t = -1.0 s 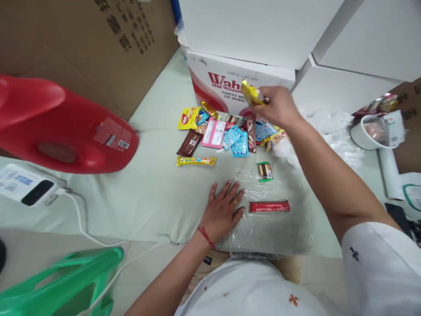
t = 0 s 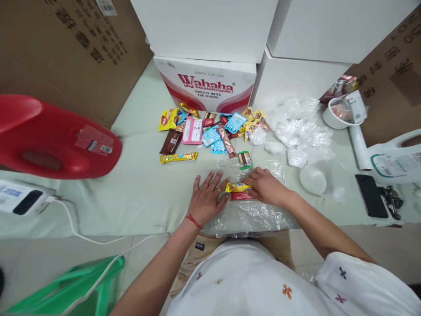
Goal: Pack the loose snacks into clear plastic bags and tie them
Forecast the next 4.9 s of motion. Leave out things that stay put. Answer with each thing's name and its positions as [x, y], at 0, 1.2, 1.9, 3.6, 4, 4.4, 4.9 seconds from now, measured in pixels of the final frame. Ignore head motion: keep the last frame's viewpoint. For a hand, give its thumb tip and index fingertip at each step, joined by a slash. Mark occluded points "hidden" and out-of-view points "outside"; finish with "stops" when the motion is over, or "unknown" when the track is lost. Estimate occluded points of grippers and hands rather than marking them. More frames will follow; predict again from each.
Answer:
clear plastic wrap sheet: [249, 207] [249, 207] [249, 207] [243, 190] [241, 195] [248, 197] [253, 196]
yellow and gold snack bars: [239, 188] [245, 191] [245, 191] [244, 191] [244, 192] [244, 193] [249, 192]
gold snack bar: [189, 111] [187, 102] [248, 204] [248, 200] [241, 201] [241, 201] [245, 200]
left hand: [226, 195]/[230, 180] [223, 201]/[229, 182] [217, 200]/[228, 185] [223, 185]/[223, 184] [199, 174]/[202, 176] [225, 189]/[221, 197] [236, 189]/[235, 187]
right hand: [248, 190]/[246, 185] [195, 107]/[197, 104] [260, 210]/[254, 200] [262, 189]/[245, 188] [259, 207]/[245, 204] stops

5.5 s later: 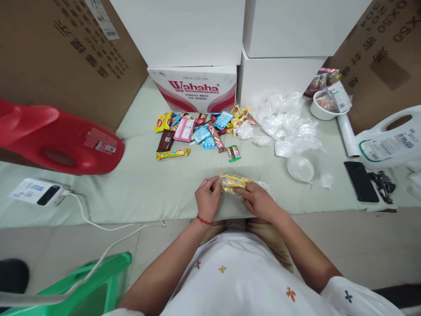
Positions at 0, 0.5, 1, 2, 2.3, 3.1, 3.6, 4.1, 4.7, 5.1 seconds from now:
clear plastic wrap sheet: [238, 184] [239, 184] [240, 185] [248, 183] [248, 179] [291, 170] [302, 166] [309, 164] [309, 174] [272, 185]
red snack stick packet: hidden hidden hidden [243, 182] [244, 178] [289, 171] [302, 164] [307, 166] [312, 175] [270, 189]
yellow and gold snack bars: [236, 182] [237, 181] [240, 182] [248, 180] [250, 175] [302, 169] [306, 161] [315, 158] [322, 170] [276, 182]
gold snack bar: [233, 190] [234, 188] [241, 191] hidden hidden [278, 171] [298, 169] [299, 172] [302, 176] [287, 184]
left hand: [219, 181]/[221, 178] [227, 179]/[228, 178] [233, 185]/[224, 177] [245, 188]/[251, 184] [252, 199]/[257, 184] [249, 212]/[265, 206] [236, 211]/[249, 202] [266, 182]/[265, 176] [278, 172]/[271, 166] [271, 160]/[264, 167]
right hand: [245, 198]/[233, 191] [245, 197]/[232, 191] [253, 196]/[244, 185] [264, 185]/[253, 187] [257, 188]/[255, 183] [291, 180]/[292, 176] [306, 169]/[307, 172] [318, 170]/[318, 168] [319, 182]/[311, 174] [280, 194]/[273, 186]

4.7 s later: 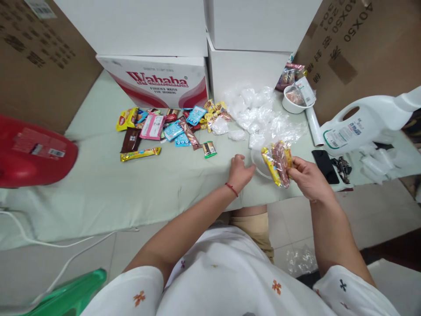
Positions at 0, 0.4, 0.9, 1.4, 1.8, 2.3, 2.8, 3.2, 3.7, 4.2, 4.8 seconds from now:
clear plastic wrap sheet: [278, 163] [243, 177] [212, 183] [220, 189] [221, 179] [211, 173] [204, 173] [205, 174] [213, 177] [225, 177] [264, 161]
red snack stick packet: [280, 163] [240, 181] [210, 187] [224, 188] [225, 174] [208, 172] [198, 175] [199, 177] [206, 177] [223, 178] [263, 162]
yellow and gold snack bars: [287, 158] [245, 173] [217, 185] [229, 183] [218, 181] [219, 174] [205, 169] [206, 171] [216, 176] [231, 180] [270, 158]
gold snack bar: [271, 166] [257, 175] [239, 186] [221, 198] hidden hidden hidden hidden hidden [220, 167] [259, 164]
left hand: [252, 164]/[245, 159] [237, 153]/[233, 160] [208, 165]/[201, 169] [199, 174]/[210, 169] [217, 175]/[216, 173] [223, 173]/[214, 169] [204, 163]/[205, 165] [206, 165]/[208, 167] [219, 173]/[217, 170] [224, 179]/[230, 166] [210, 182]/[215, 173]
right hand: [285, 170]/[279, 163] [251, 185]/[245, 178] [221, 198]/[215, 185] [227, 201]/[223, 188] [225, 183]/[224, 175] [214, 187]/[218, 172] [223, 182]/[222, 181] [221, 182]/[217, 175] [224, 182]/[220, 178] [226, 186]/[226, 179] [268, 165]/[266, 163]

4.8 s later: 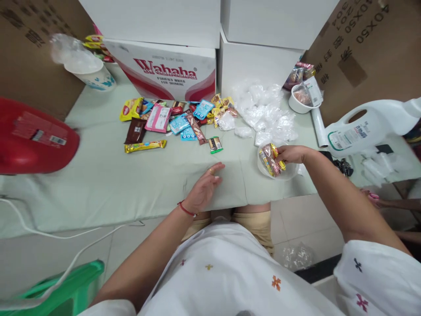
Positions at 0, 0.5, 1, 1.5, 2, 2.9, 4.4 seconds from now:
clear plastic wrap sheet: [302, 170] [278, 175] [252, 181] [224, 187] [224, 190] [211, 177] [206, 177]
left hand: [220, 177]/[224, 169] [210, 181]/[207, 174] [195, 190]/[192, 190] [223, 192]/[217, 192] [205, 185]/[199, 189] [216, 187]/[211, 187] [171, 165]/[161, 161]
right hand: [275, 164]/[272, 162] [287, 155]/[287, 150] unknown

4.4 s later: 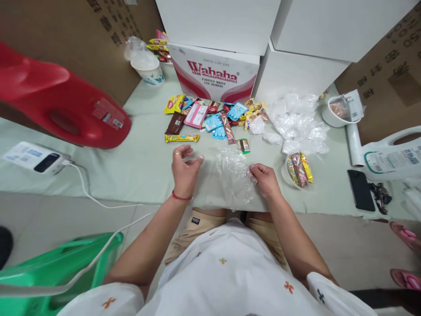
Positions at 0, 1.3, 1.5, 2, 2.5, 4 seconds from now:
green-edged cracker packet: [243, 146] [243, 146] [243, 146] [243, 146] [243, 146] [212, 133]
clear plastic wrap sheet: [235, 176] [229, 177] [227, 180] [238, 181] [233, 178] [220, 180]
left hand: [206, 158]/[198, 153] [202, 168]/[198, 168] [190, 175]/[187, 167] [222, 178]/[231, 168] [214, 175]/[223, 155] [203, 168]/[208, 156]
right hand: [249, 165]/[247, 171] [263, 177]/[264, 181] [262, 181]/[262, 185] [266, 188]/[266, 194] [252, 169]/[251, 165] [220, 137]/[215, 125]

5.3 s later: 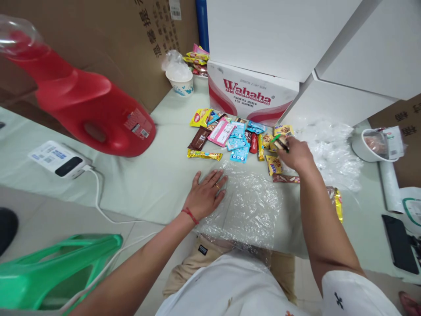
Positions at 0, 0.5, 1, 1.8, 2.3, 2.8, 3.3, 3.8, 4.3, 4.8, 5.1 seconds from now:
green-edged cracker packet: [280, 144] [277, 147] [266, 164] [241, 205] [241, 205] [235, 206] [239, 211] [239, 211] [239, 211] [247, 209] [250, 213]
clear plastic wrap sheet: [243, 206] [243, 206] [243, 206] [243, 206] [243, 206] [243, 206] [243, 206] [242, 203] [249, 198] [244, 195] [242, 195]
crumpled clear plastic wad: hidden hidden hidden [235, 182] [305, 149] hidden hidden hidden hidden hidden hidden
left hand: [223, 191]/[229, 179] [223, 191]/[228, 178] [223, 191]/[228, 178] [224, 191]/[229, 178] [224, 191]/[229, 178] [224, 191]/[229, 177] [214, 215]/[221, 198] [203, 229]/[211, 228] [223, 192]/[220, 196] [218, 191]/[221, 182] [243, 218]/[251, 212]
right hand: [279, 150]/[284, 145] [276, 154]/[276, 141] unknown

